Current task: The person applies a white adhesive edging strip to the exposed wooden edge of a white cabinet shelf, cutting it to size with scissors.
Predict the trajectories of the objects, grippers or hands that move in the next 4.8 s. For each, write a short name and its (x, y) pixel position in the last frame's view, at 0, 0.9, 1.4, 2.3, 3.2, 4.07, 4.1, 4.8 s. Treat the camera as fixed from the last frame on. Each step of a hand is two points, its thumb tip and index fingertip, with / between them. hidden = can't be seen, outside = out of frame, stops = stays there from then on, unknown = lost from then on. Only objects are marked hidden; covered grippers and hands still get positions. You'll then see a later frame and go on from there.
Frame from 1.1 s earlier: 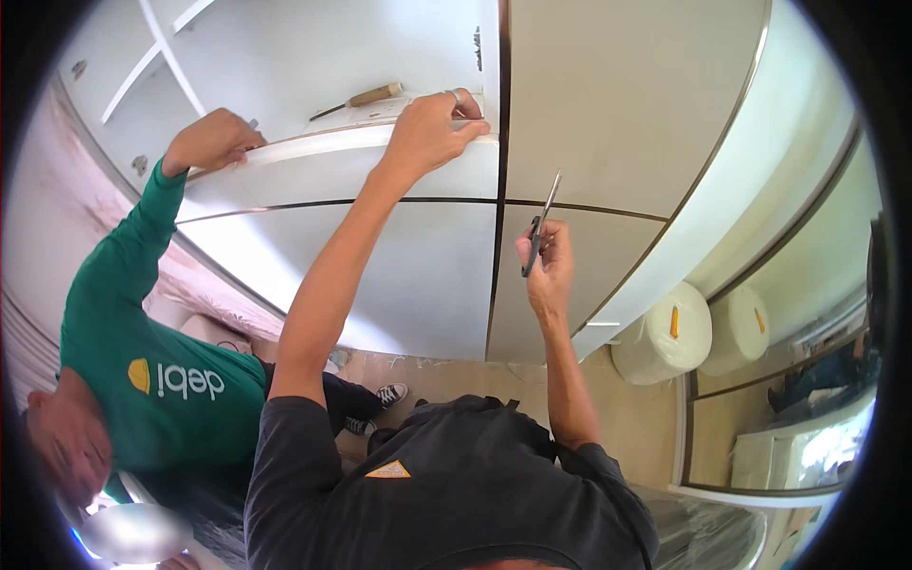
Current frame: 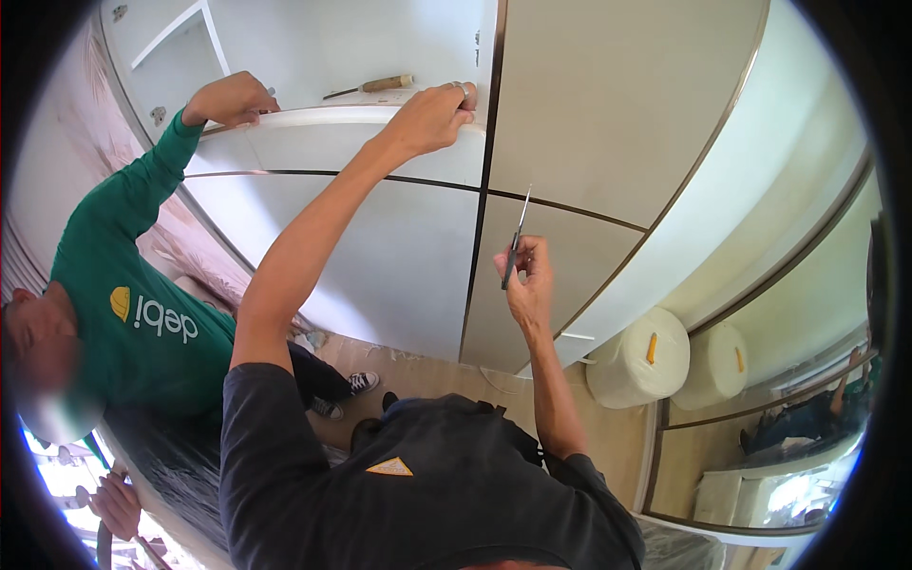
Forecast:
black-handled scissors: (514, 244) (538, 164) (528, 157) (560, 168) (700, 392) (732, 344) (736, 343) (733, 367)
short white edging strip: hidden (436, 222) (449, 309) (426, 319) (662, 365) (721, 359) (723, 360) (737, 360)
left hand: (469, 112)/(462, 111) (425, 219)/(423, 217) (472, 294)/(476, 294) (442, 305)/(446, 306) (663, 368)/(664, 366) (722, 347)/(716, 341) (725, 349)/(719, 343) (737, 361)/(734, 361)
right hand: (495, 255)/(514, 250) (565, 179)/(588, 178) (544, 181)/(576, 177) (564, 188)/(601, 187) (695, 390)/(690, 396) (725, 358)/(722, 354) (731, 357)/(728, 354) (738, 381)/(735, 361)

